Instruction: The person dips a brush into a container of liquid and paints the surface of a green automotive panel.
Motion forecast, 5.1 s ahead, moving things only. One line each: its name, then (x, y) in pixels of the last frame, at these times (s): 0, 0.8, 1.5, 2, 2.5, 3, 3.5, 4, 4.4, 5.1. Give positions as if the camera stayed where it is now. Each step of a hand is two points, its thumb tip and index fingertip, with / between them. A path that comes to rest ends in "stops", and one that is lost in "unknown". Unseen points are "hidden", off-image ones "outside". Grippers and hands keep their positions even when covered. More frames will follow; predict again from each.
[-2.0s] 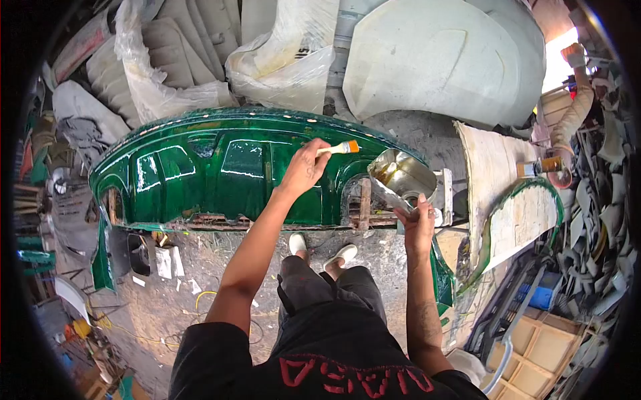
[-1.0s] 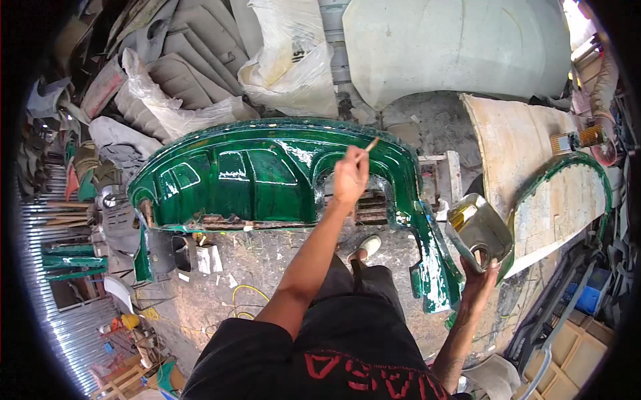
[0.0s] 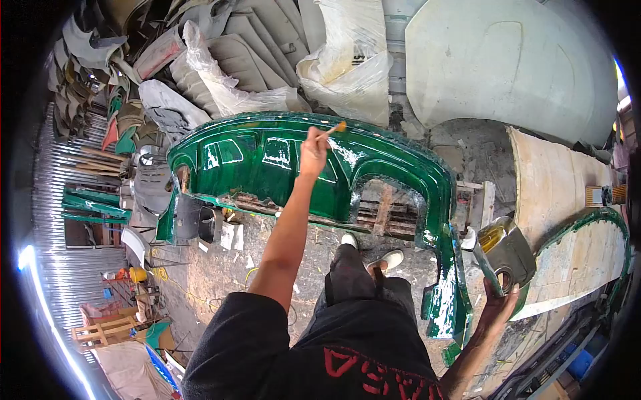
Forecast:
small paintbrush with pale handle and orange bristles: (333, 130) (334, 130) (394, 145) (383, 142) (376, 142) (413, 160) (437, 177) (344, 150) (350, 163) (339, 175)
cut-open metal can of amber liquid: (505, 254) (490, 264) (457, 268) (465, 254) (479, 265) (482, 268) (489, 260) (495, 252) (485, 243) (476, 247)
left hand: (324, 135)/(323, 137) (327, 132)/(326, 135) (395, 153)/(393, 153) (388, 149)/(383, 150) (374, 141)/(372, 144) (408, 162)/(407, 162) (429, 181)/(429, 179) (346, 156)/(346, 154) (345, 165)/(346, 167) (332, 179)/(334, 179)
right hand: (520, 289)/(511, 274) (501, 300)/(498, 288) (463, 306)/(465, 294) (475, 285)/(482, 277) (484, 299)/(490, 292) (489, 299)/(494, 291) (495, 291)/(500, 283) (506, 283)/(506, 274) (503, 274)/(503, 263) (487, 281)/(488, 271)

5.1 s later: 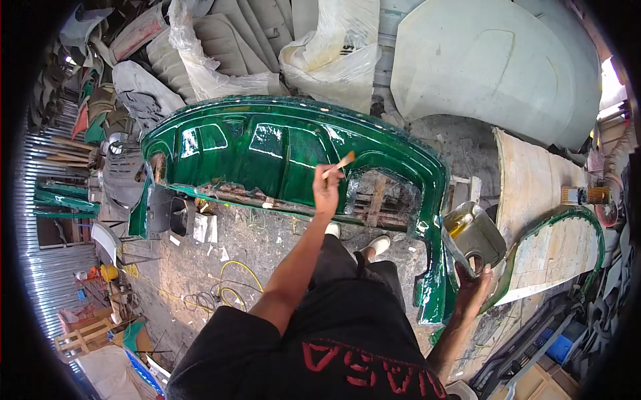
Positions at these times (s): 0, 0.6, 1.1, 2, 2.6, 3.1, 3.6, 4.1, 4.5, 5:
small paintbrush with pale handle and orange bristles: (340, 165) (342, 179) (342, 173) (343, 160) (333, 163) (329, 173) (333, 149) (415, 177) (414, 217) (357, 219)
cut-open metal can of amber liquid: (474, 237) (478, 242) (459, 237) (414, 237) (403, 232) (411, 243) (413, 253) (441, 273) (439, 246) (395, 221)
left hand: (333, 169)/(334, 169) (338, 183)/(338, 182) (337, 180)/(341, 177) (338, 167)/(349, 160) (324, 166)/(326, 164) (323, 175)/(323, 176) (326, 155)/(327, 155) (413, 184)/(409, 184) (409, 216)/(410, 213) (350, 223)/(349, 216)
right hand: (487, 268)/(484, 259) (493, 272)/(489, 263) (477, 266)/(476, 257) (427, 269)/(435, 258) (417, 265)/(424, 255) (423, 273)/(431, 264) (424, 284)/(430, 276) (447, 300)/(452, 293) (445, 268)/(459, 261) (406, 241)/(418, 230)

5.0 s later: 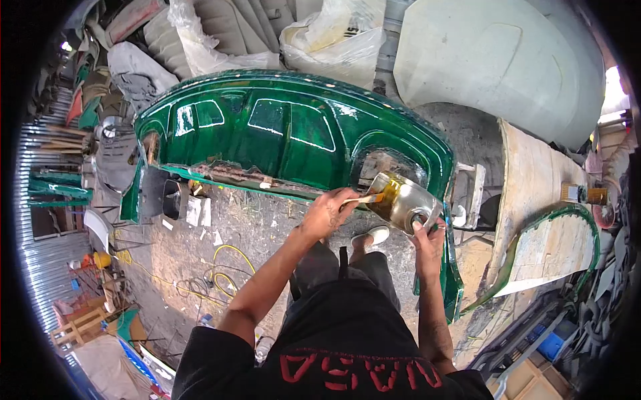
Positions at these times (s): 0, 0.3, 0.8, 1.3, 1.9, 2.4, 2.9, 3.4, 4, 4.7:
small paintbrush with pale handle and orange bristles: (364, 199) (338, 192) (328, 176) (335, 176) (321, 129) (333, 140) (302, 115) (324, 124) (336, 149) (335, 193)
cut-open metal can of amber liquid: (404, 203) (385, 197) (384, 200) (386, 209) (397, 219) (393, 215) (385, 211) (384, 208) (382, 209) (391, 206)
left hand: (356, 203)/(355, 196) (328, 200)/(327, 193) (323, 175)/(320, 170) (330, 180)/(325, 178) (318, 137)/(314, 137) (328, 138)/(323, 134) (304, 124)/(300, 125) (324, 140)/(320, 133) (332, 159)/(332, 151) (333, 200)/(339, 192)
right hand: (416, 225)/(427, 214) (397, 218)/(409, 211) (403, 222)/(402, 215) (402, 231)/(404, 226) (415, 244)/(417, 238) (411, 239)/(415, 228) (398, 235)/(410, 228) (398, 233)/(410, 224) (400, 234)/(408, 224) (402, 224)/(416, 215)

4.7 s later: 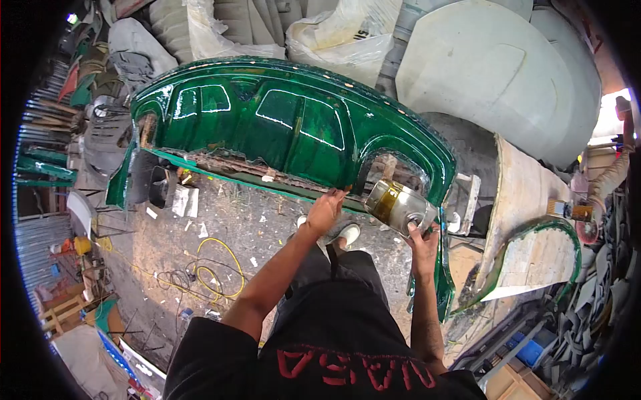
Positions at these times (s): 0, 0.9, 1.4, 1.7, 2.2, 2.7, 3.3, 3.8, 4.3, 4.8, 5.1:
small paintbrush with pale handle and orange bristles: (344, 192) (335, 166) (340, 161) (337, 188) (341, 141) (340, 175) (334, 128) (331, 149) (332, 134) (306, 104) (314, 112)
cut-open metal can of amber liquid: (401, 208) (391, 185) (405, 192) (403, 194) (411, 201) (408, 195) (408, 194) (382, 159) (382, 148) (395, 150) (411, 165)
left hand: (341, 198)/(347, 190) (328, 169)/(331, 164) (336, 168)/(339, 163) (332, 187)/(333, 183) (340, 138)/(345, 142) (335, 171)/(339, 170) (330, 122)/(336, 124) (326, 147)/(330, 145) (322, 135)/(329, 133) (306, 115)/(310, 107) (311, 120)/(318, 109)
right hand: (412, 225)/(422, 218) (402, 204)/(414, 200) (421, 210)/(428, 205) (420, 211)/(427, 207) (430, 221)/(437, 214) (429, 216)/(437, 210) (427, 212)/(437, 207) (399, 180)/(413, 171) (396, 164)/(413, 163) (418, 172)/(423, 169) (432, 188)/(437, 181)

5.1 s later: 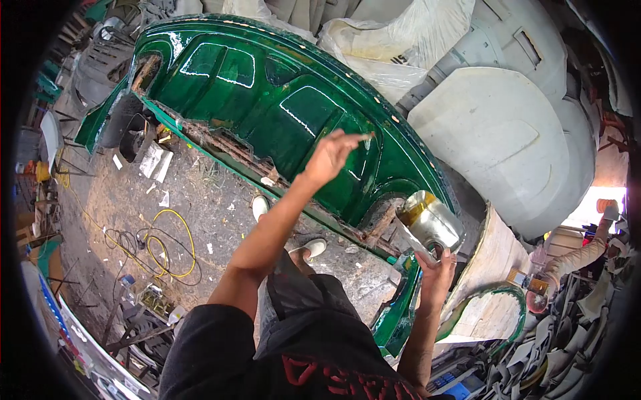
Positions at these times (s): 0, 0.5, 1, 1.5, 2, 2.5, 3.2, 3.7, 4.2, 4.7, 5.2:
small paintbrush with pale handle and orange bristles: (361, 138) (365, 133) (372, 140) (372, 159) (366, 190) (373, 161) (384, 166) (372, 183) (363, 186) (370, 164) (368, 193)
cut-open metal can of amber liquid: (431, 224) (432, 232) (431, 233) (428, 232) (430, 235) (434, 251) (431, 257) (432, 256) (416, 251) (390, 254) (381, 282)
left hand: (353, 144)/(366, 136) (352, 146)/(367, 135) (359, 159)/(374, 146) (357, 176)/(367, 169) (357, 203)/(362, 200) (364, 182)/(373, 171) (382, 169)/(385, 163) (374, 183)/(377, 181) (357, 192)/(366, 185) (360, 166)/(368, 163) (354, 203)/(361, 204)
right hand: (445, 254)/(447, 245) (450, 261)/(446, 258) (449, 264)/(447, 261) (444, 262)/(445, 255) (446, 265)/(448, 259) (447, 278)/(448, 270) (440, 281)/(442, 272) (444, 280)/(443, 271) (427, 280)/(428, 274) (397, 282)/(399, 280) (384, 307)/(387, 304)

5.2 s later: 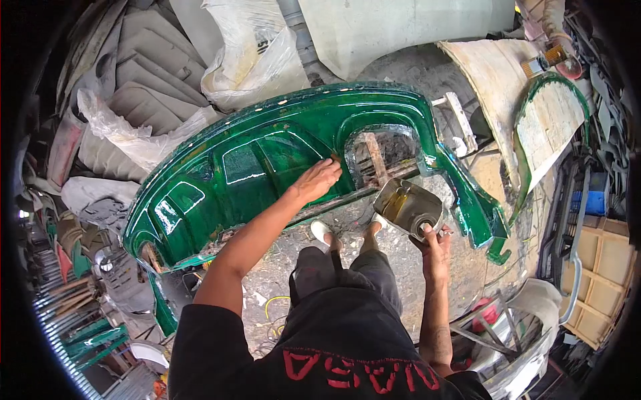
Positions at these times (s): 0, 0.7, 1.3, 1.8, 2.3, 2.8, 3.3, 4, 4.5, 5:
small paintbrush with pale handle and orange bristles: (334, 161) (345, 186) (347, 186) (272, 156) (294, 179) (283, 179) (276, 171) (278, 189) (271, 180) (262, 143)
cut-open metal can of amber liquid: (409, 209) (400, 204) (374, 191) (343, 180) (391, 205) (401, 216) (393, 223) (396, 231) (370, 212) (358, 210)
left hand: (333, 179)/(339, 172) (341, 200)/(350, 193) (347, 187)/(351, 180) (266, 157)/(268, 153) (292, 187)/(297, 179) (280, 193)/(284, 181) (275, 185)/(280, 174) (274, 190)/(279, 187) (269, 191)/(273, 181) (259, 144)/(260, 138)
right hand: (429, 227)/(434, 219) (415, 220)/(426, 213) (381, 211)/(404, 198) (359, 195)/(373, 185) (412, 228)/(420, 216) (424, 243)/(433, 230) (416, 247)/(421, 236) (416, 256)/(424, 243) (393, 235)/(404, 221) (382, 233)/(392, 217)

